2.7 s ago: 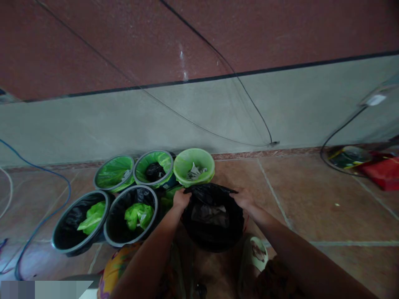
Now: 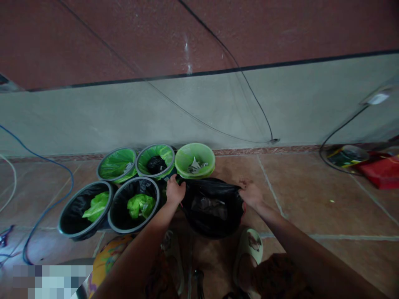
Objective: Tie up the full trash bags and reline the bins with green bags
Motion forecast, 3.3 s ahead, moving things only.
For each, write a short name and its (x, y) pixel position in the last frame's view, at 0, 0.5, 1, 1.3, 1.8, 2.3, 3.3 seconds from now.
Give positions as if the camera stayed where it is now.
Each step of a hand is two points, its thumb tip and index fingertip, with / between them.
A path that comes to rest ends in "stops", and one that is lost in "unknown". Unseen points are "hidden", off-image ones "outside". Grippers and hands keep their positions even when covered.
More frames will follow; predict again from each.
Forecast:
left hand: (183, 183)/(177, 176) (184, 211)/(181, 201) unknown
right hand: (240, 190)/(237, 182) (228, 178)/(226, 178) (235, 203)/(242, 205) (237, 214)/(245, 219) (227, 186)/(225, 192) (211, 191)/(210, 187) unknown

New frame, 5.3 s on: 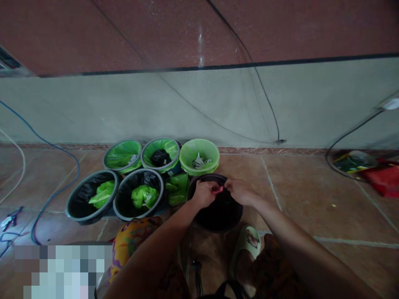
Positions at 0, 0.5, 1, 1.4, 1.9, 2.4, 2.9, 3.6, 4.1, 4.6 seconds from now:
left hand: (216, 192)/(219, 193) (220, 195)/(222, 195) (215, 191)/(217, 194) (211, 187)/(212, 191) (206, 189)/(207, 191) (212, 184)/(212, 188) (218, 188)/(222, 184) (219, 191)/(222, 195) (219, 189)/(222, 194) (218, 189)/(217, 189)
right hand: (232, 192)/(225, 191) (221, 196)/(215, 195) (224, 187)/(220, 190) (226, 182)/(229, 192) (232, 188)/(235, 193) (219, 184)/(222, 185) (215, 184)/(218, 189) (218, 178)/(216, 180) (220, 173)/(221, 168) (220, 187)/(219, 190)

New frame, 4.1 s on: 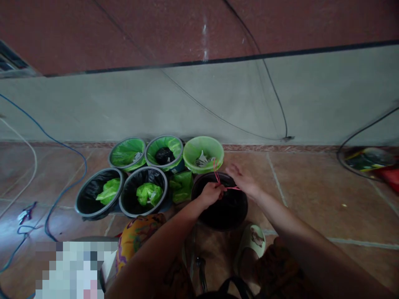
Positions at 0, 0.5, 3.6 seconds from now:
left hand: (223, 188)/(226, 193) (223, 187)/(222, 187) (214, 195)/(217, 195)
right hand: (225, 171)/(226, 166) (224, 185)/(223, 189) (228, 199)/(226, 195)

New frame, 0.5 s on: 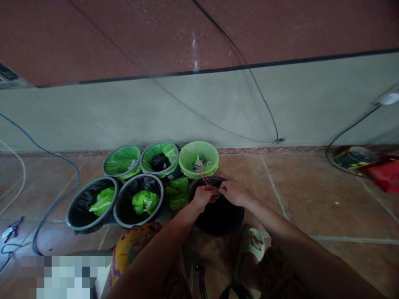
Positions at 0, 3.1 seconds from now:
left hand: (219, 192)/(218, 192) (211, 200)/(214, 200)
right hand: (220, 190)/(220, 193) (225, 204)/(223, 199)

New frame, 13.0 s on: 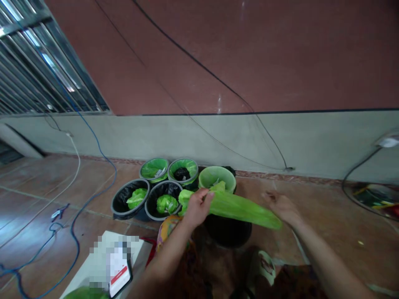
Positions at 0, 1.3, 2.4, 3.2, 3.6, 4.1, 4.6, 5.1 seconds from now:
translucent green bin liner: (231, 206) hidden (227, 223) (238, 226) (232, 212) (230, 237) (245, 224) (246, 237)

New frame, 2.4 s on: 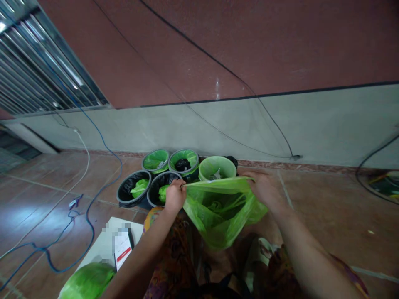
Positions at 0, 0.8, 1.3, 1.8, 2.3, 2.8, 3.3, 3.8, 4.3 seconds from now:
translucent green bin liner: (221, 209) (231, 212) (226, 199) (223, 222) (240, 210) (240, 223) (237, 226) (234, 216) (236, 210)
left hand: (184, 186)/(187, 186) (202, 194)/(207, 188) (179, 191)/(183, 184) (199, 195)/(204, 186) (191, 194)/(192, 193) (207, 195)/(211, 192) (218, 204)/(215, 189) (209, 198)/(213, 194) (205, 212)/(210, 211)
right hand: (248, 179)/(241, 176) (222, 189)/(215, 187) (259, 175)/(254, 170) (219, 191)/(215, 190) (264, 183)/(264, 186) (224, 196)/(219, 196) (223, 196)/(221, 197) (228, 202)/(224, 182) (245, 187)/(237, 185)

